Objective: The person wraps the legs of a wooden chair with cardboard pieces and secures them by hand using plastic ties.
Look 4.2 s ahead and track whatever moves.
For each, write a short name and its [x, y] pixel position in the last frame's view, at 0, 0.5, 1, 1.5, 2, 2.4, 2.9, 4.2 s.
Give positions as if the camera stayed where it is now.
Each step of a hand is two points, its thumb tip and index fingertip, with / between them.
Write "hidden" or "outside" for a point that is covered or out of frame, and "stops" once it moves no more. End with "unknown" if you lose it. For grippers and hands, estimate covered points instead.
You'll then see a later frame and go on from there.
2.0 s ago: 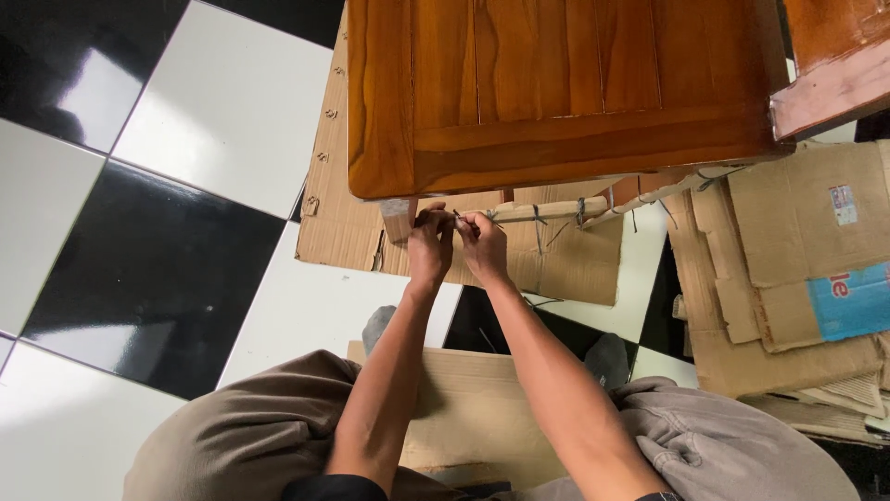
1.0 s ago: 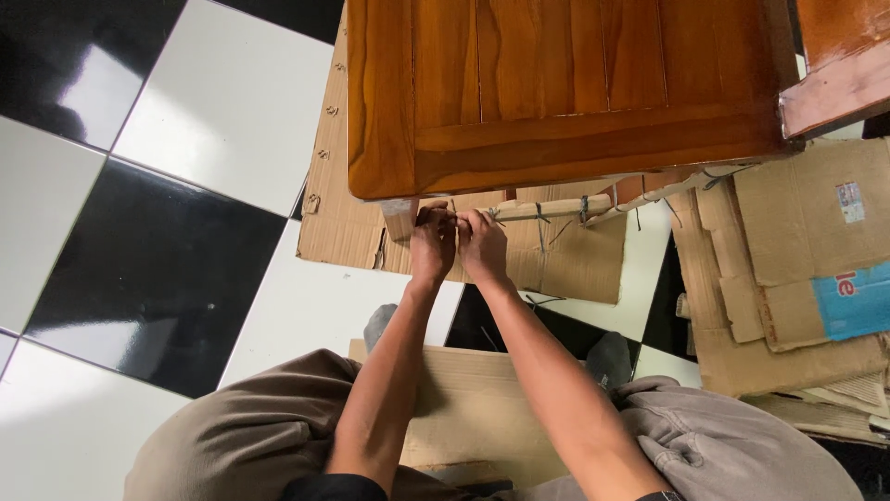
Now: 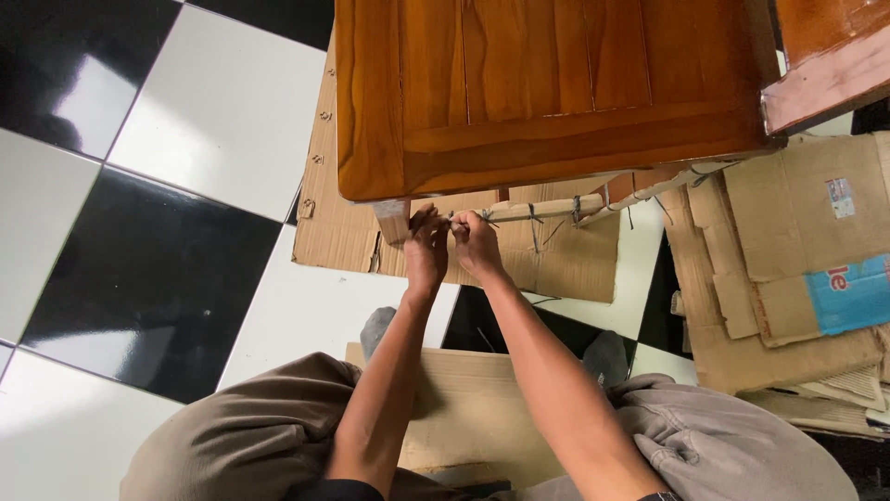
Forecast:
wooden chair: [542, 78] [542, 78] [542, 78] [542, 78] [542, 78] [542, 78] [542, 78] [532, 43]
large flat cardboard sheet: [459, 200] [459, 200] [459, 200] [459, 200] [459, 200] [459, 200] [459, 200] [432, 174]
black plastic tie: [451, 220] [449, 221] [453, 224] [452, 227] [538, 225] stops
left hand: [445, 225]/[447, 224] [448, 224]/[448, 221] [445, 222]/[447, 221] [443, 223]/[445, 222] [443, 234]/[442, 217] [428, 248]/[429, 246] [296, 109]/[337, 96] [458, 67]/[473, 61]
right hand: [454, 226]/[451, 224] [450, 226]/[450, 223] [458, 234]/[458, 233] [457, 243]/[459, 243] [459, 265]/[461, 264] [468, 282]/[474, 281] [651, 190]/[652, 180] [689, 75]/[744, 34]

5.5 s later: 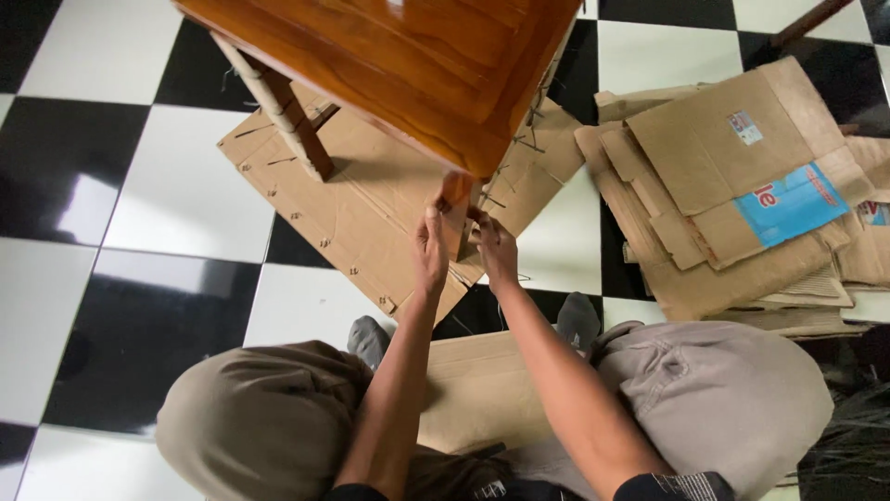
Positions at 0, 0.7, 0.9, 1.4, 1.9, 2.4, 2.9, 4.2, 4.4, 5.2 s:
wooden chair: [403, 49] [368, 41] stops
curled cardboard strip: hidden hidden hidden [719, 317] [719, 317] [725, 339] [717, 341] [711, 339] [723, 351] [698, 352]
folded brown cardboard strip: hidden hidden hidden hidden hidden hidden hidden [755, 320] [755, 320] [688, 366]
left hand: [430, 209]/[441, 191] [478, 291]/[481, 293] [492, 301]/[494, 305] [517, 313]/[516, 315] [518, 338]/[514, 337] [510, 361]/[504, 358] [512, 363]/[507, 360] [557, 335]/[558, 337] [563, 329]/[566, 331] [564, 340]/[565, 340]
right hand: [476, 208]/[469, 216] [484, 287]/[484, 288] [502, 300]/[498, 298] [528, 321]/[522, 322] [622, 329]/[622, 325] [641, 349]/[647, 347] [653, 364]/[660, 360] [637, 347]/[643, 350] [638, 332]/[641, 332] [641, 369]/[640, 372]

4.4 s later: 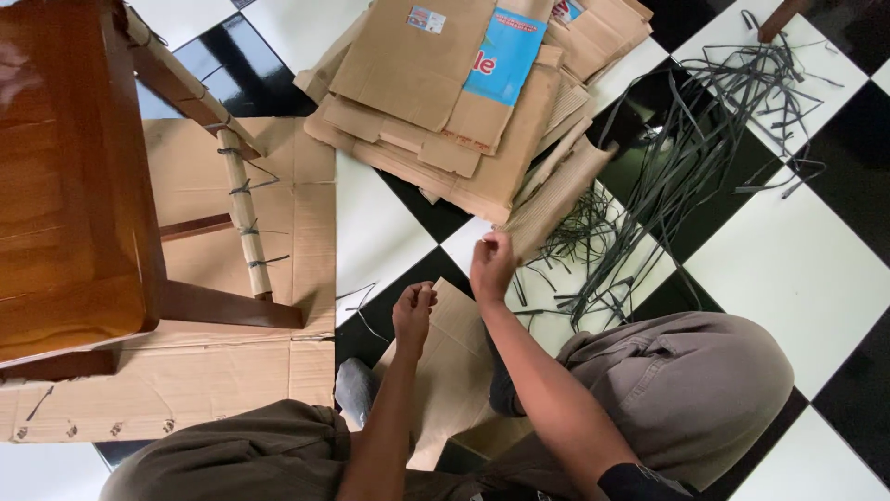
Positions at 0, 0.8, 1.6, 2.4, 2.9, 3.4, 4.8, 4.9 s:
curled cardboard strip: [559, 198] [559, 200] [491, 236] [364, 242] [278, 294] [103, 358] [148, 349] [147, 351]
folded brown cardboard strip: [552, 163] [553, 223] [499, 258] [413, 289] [354, 255] [342, 239] stops
left hand: [425, 289]/[431, 287] [438, 293]/[442, 290] [425, 291]/[422, 289] [288, 303]/[289, 301] [219, 321]/[218, 319] outside [203, 334]/[143, 318] [204, 333]/[147, 319]
right hand: [482, 243]/[483, 241] [523, 255]/[527, 255] [441, 309]/[440, 309] [421, 371]/[426, 367] [379, 278]/[385, 267] [158, 297]/[143, 298] [188, 334]/[190, 301] [183, 340]/[187, 298]

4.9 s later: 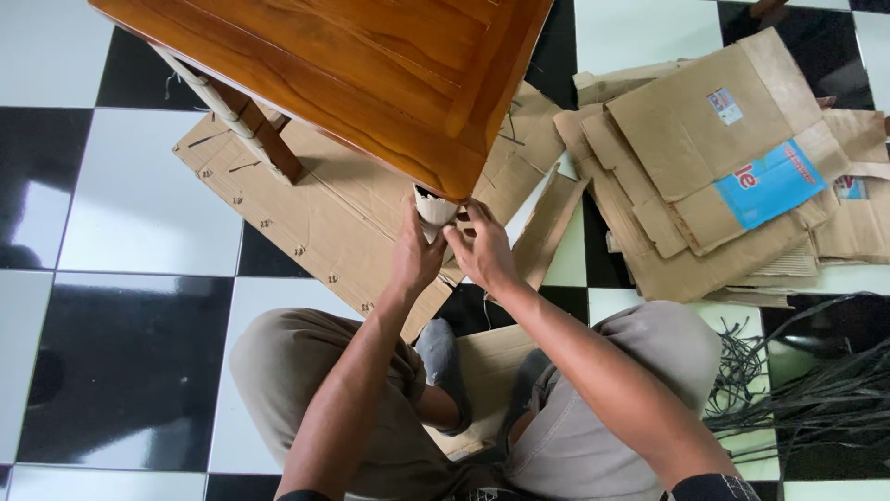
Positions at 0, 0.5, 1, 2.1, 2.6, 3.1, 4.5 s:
curled cardboard strip: [434, 216] [435, 217] [435, 226] [450, 234] stops
left hand: [452, 230]/[427, 192] [453, 234]/[423, 196] [450, 271]/[407, 240] [573, 336]/[573, 319] [558, 358]/[567, 341] [555, 347]/[561, 332] [572, 255]/[580, 259]
right hand: [446, 225]/[461, 198] [438, 224]/[463, 195] [438, 237]/[468, 193] [589, 306]/[584, 305] [571, 345]/[591, 338] [588, 336]/[598, 334] [563, 266]/[556, 254]

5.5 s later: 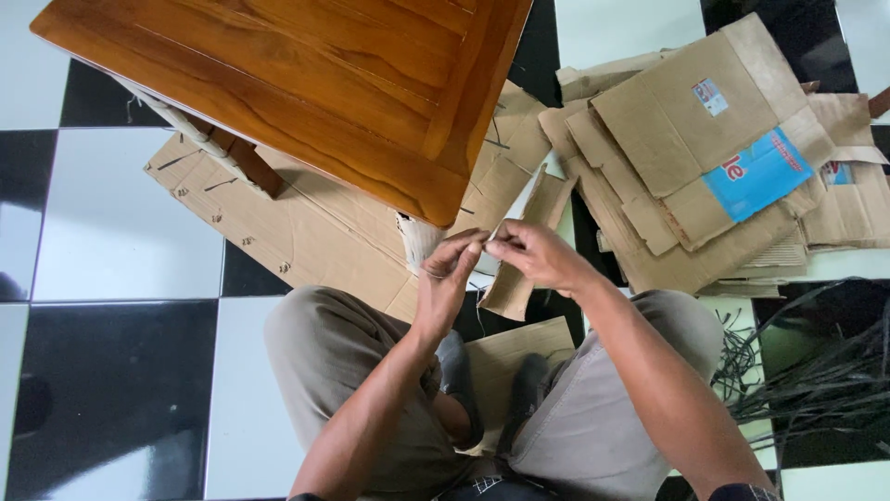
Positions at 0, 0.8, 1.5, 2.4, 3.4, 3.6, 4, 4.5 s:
curled cardboard strip: [419, 242] [413, 225] [414, 221] [416, 242] [414, 242] [417, 243] [423, 238] [419, 233]
black plastic tie: [485, 241] [451, 211] [425, 225] [398, 223] [387, 215] [406, 231] [426, 230] [431, 243]
left hand: [481, 242]/[483, 235] [455, 217]/[413, 191] [439, 226]/[390, 187] [397, 191]/[406, 181] [377, 217]/[376, 216] [386, 227]/[393, 228] [416, 244]/[417, 244] [429, 249]/[431, 247]
right hand: [491, 242]/[491, 249] [454, 206]/[451, 206] [411, 231]/[435, 197] [398, 232]/[429, 196] [405, 230]/[436, 206] [405, 231]/[442, 202] [428, 232]/[454, 227] [440, 255]/[435, 255]

